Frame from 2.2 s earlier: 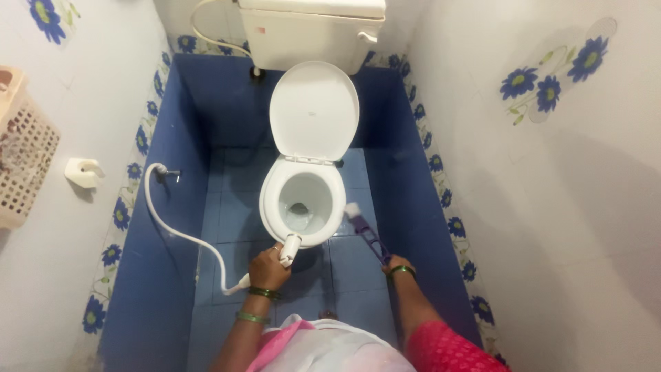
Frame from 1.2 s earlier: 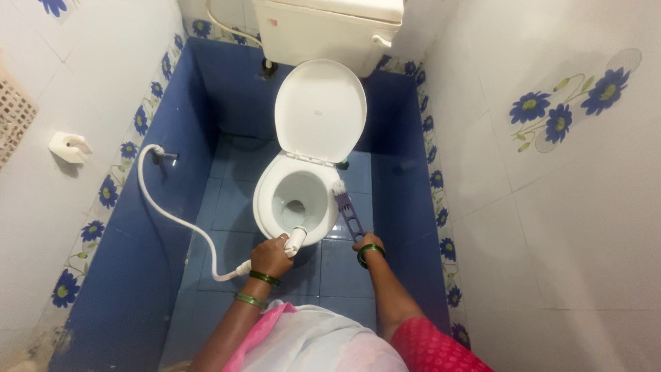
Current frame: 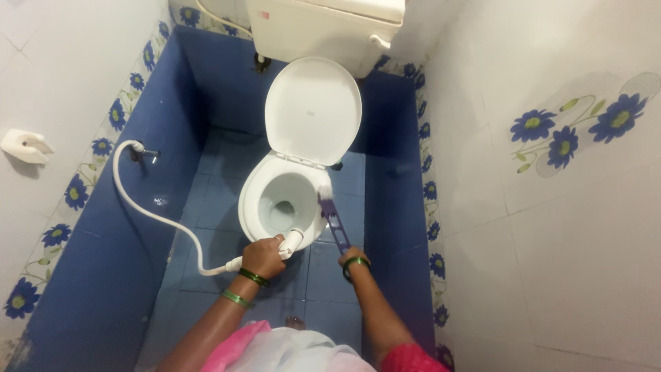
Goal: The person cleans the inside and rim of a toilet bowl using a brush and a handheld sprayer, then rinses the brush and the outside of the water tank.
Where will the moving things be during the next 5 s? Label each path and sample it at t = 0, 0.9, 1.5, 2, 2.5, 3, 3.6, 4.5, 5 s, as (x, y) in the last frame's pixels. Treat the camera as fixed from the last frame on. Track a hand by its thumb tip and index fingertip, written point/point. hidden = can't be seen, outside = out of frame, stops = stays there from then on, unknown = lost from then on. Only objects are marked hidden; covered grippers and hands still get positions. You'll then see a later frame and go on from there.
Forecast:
purple toilet brush with white bristles: (335, 221) (336, 187) (336, 189) (328, 191) (253, 205) (245, 215) (249, 232) (247, 207) (327, 190)
white handheld sprayer with hose: (289, 245) (296, 238) (294, 234) (271, 233) (234, 245) (209, 263) (200, 280) (206, 282) (227, 246)
left hand: (281, 256)/(281, 246) (288, 245)/(289, 236) (289, 240)/(288, 233) (267, 239)/(265, 228) (231, 253)/(226, 243) (205, 276)/(199, 260) (196, 292)/(191, 271) (200, 293)/(198, 276) (224, 256)/(219, 241)
right hand: (343, 260)/(349, 256) (333, 206)/(334, 218) (329, 213)/(337, 221) (316, 220)/(321, 226) (271, 235)/(278, 231) (268, 244)/(275, 237) (279, 258)/(286, 259) (273, 232)/(276, 230) (339, 223)/(344, 220)

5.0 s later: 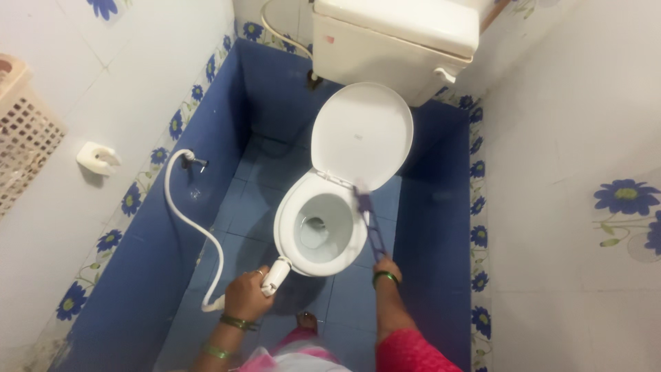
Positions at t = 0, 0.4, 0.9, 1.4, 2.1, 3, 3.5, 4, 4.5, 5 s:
purple toilet brush with white bristles: (371, 222) (399, 186) (340, 176) (387, 149) (399, 162) (479, 55) (404, 48) (374, 47) (383, 15) (424, 17)
white handheld sprayer with hose: (275, 278) (291, 249) (290, 243) (299, 230) (292, 233) (289, 56) (353, 64) (309, 89) (229, 132) (203, 152)
left hand: (271, 288)/(268, 271) (288, 257)/(287, 243) (288, 250)/(283, 235) (298, 239)/(293, 229) (298, 239)/(286, 227) (288, 69)/(275, 63) (347, 77)/(338, 70) (309, 102)/(297, 94) (242, 137)/(224, 129) (217, 155)/(205, 152)
right hand: (380, 259)/(385, 255) (382, 230)/(401, 223) (364, 214)/(366, 207) (388, 205)/(404, 193) (391, 215)/(406, 207) (464, 104)/(479, 109) (416, 114)/(431, 96) (389, 108)/(404, 92) (369, 77)/(378, 83) (412, 78)/(425, 78)

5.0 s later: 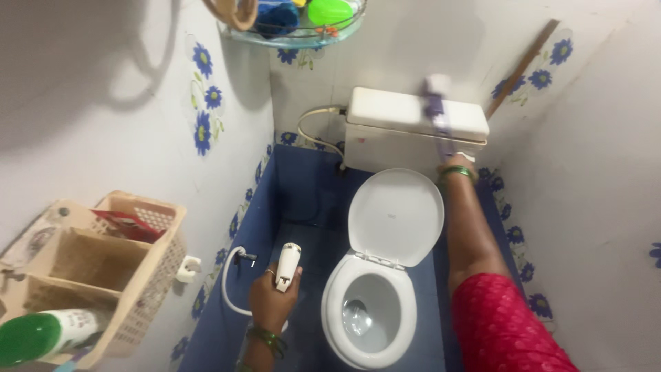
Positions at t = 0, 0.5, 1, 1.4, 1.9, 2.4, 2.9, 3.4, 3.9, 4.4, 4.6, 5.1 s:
purple toilet brush with white bristles: (440, 120) (379, 125) (411, 154) (475, 168) (463, 171) (388, 155) (446, 161) (447, 168) (425, 167) (400, 159) (391, 159) (396, 162)
white handheld sprayer with hose: (287, 267) (303, 253) (356, 248) (371, 252) (372, 257) (365, 260) (357, 265) (376, 261) (384, 262) (380, 260) (379, 262) (368, 269)
left hand: (300, 268)/(288, 266) (317, 256)/(302, 253) (367, 253)/(351, 251) (384, 256)/(366, 254) (385, 262)/(367, 261) (378, 263)/(359, 259) (370, 268)/(348, 260) (388, 266)/(373, 266) (396, 266)/(379, 263) (392, 265)/(376, 264) (390, 266)/(374, 267) (380, 273)/(364, 273)
right hand: (441, 167)/(451, 165) (391, 174)/(406, 169) (418, 209)/(432, 198) (469, 227)/(486, 218) (506, 221)/(514, 199) (439, 191)/(440, 173) (499, 202)/(502, 180) (497, 210)/(502, 187) (470, 213)/(475, 192) (447, 200)/(449, 180) (436, 202)/(440, 183) (448, 196)/(446, 184)

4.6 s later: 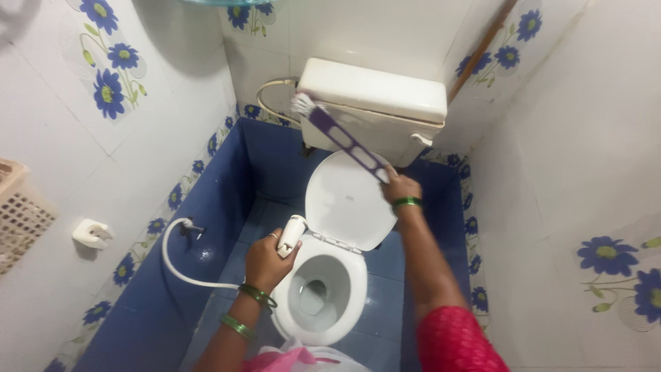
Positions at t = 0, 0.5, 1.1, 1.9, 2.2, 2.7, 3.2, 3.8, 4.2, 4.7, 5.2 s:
purple toilet brush with white bristles: (341, 136) (345, 140) (402, 144) (369, 148) (336, 146) (317, 149) (353, 187) (397, 198) (401, 192) (401, 177) (399, 178)
white handheld sprayer with hose: (290, 237) (278, 242) (265, 240) (219, 233) (225, 238) (209, 240) (191, 239) (260, 243) (261, 241) (264, 236) (267, 239)
left hand: (300, 241)/(286, 241) (289, 248)/(275, 246) (279, 244)/(264, 239) (233, 239)/(221, 235) (239, 245)/(227, 240) (223, 247)/(210, 245) (207, 246)/(193, 238) (273, 250)/(257, 243) (274, 248)/(258, 236) (276, 242)/(260, 231) (278, 246)/(263, 241)
right hand: (382, 185)/(389, 166) (394, 179)/(395, 167) (449, 189)/(457, 166) (406, 196)/(419, 175) (372, 192)/(376, 176) (336, 204)/(346, 188) (341, 230)/(354, 228) (399, 212)/(386, 214) (402, 195)/(389, 196) (399, 189)/(387, 185) (396, 189)/(385, 187)

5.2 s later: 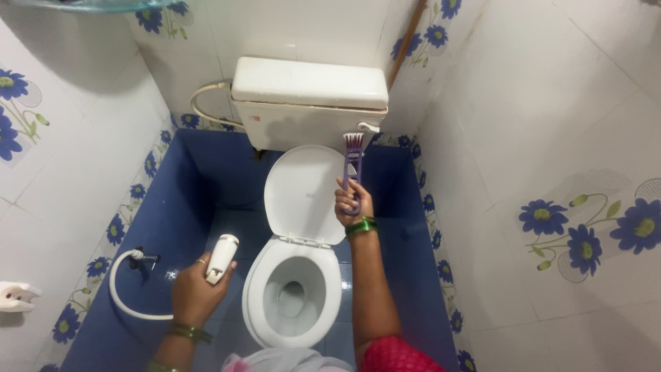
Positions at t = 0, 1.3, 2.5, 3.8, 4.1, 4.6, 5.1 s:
purple toilet brush with white bristles: (353, 170) (358, 175) (378, 172) (244, 171) (330, 135) (257, 114) (349, 104)
white handheld sprayer with hose: (221, 259) (225, 266) (223, 269) (178, 289) (154, 290) (160, 262) (146, 271)
left hand: (234, 265)/(219, 261) (239, 271)/(220, 259) (236, 275)/(222, 272) (193, 291)/(181, 290) (172, 290)/(159, 291) (177, 266)/(160, 267) (164, 273)/(151, 276)
right hand: (351, 182)/(340, 181) (356, 187)/(348, 185) (368, 188)/(364, 190) (264, 223)/(280, 207) (326, 203)/(346, 190) (281, 170)/(297, 153) (334, 151)/(354, 146)

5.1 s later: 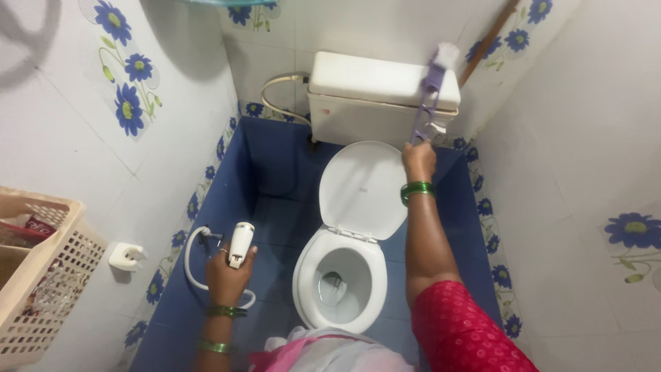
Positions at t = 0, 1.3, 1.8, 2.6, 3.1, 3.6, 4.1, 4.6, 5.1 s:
purple toilet brush with white bristles: (429, 100) (324, 122) (325, 133) (331, 128) (327, 127) (327, 125) (333, 127) (351, 133) (362, 134)
white handheld sprayer with hose: (240, 245) (234, 261) (205, 276) (236, 266) (245, 265) (245, 266) (253, 260) (262, 253) (273, 243)
left hand: (256, 248)/(242, 249) (250, 264)/(236, 265) (223, 278)/(208, 282) (251, 271)/(236, 266) (260, 269)/(244, 262) (259, 271)/(246, 264) (268, 263)/(253, 257) (277, 257)/(262, 252) (289, 247)/(274, 241)
right hand: (407, 145)/(427, 142) (359, 172)/(359, 151) (364, 181)/(365, 162) (370, 177)/(373, 155) (361, 176)/(366, 156) (365, 171)/(366, 156) (373, 173)/(371, 155) (388, 182)/(392, 162) (397, 184)/(401, 163)

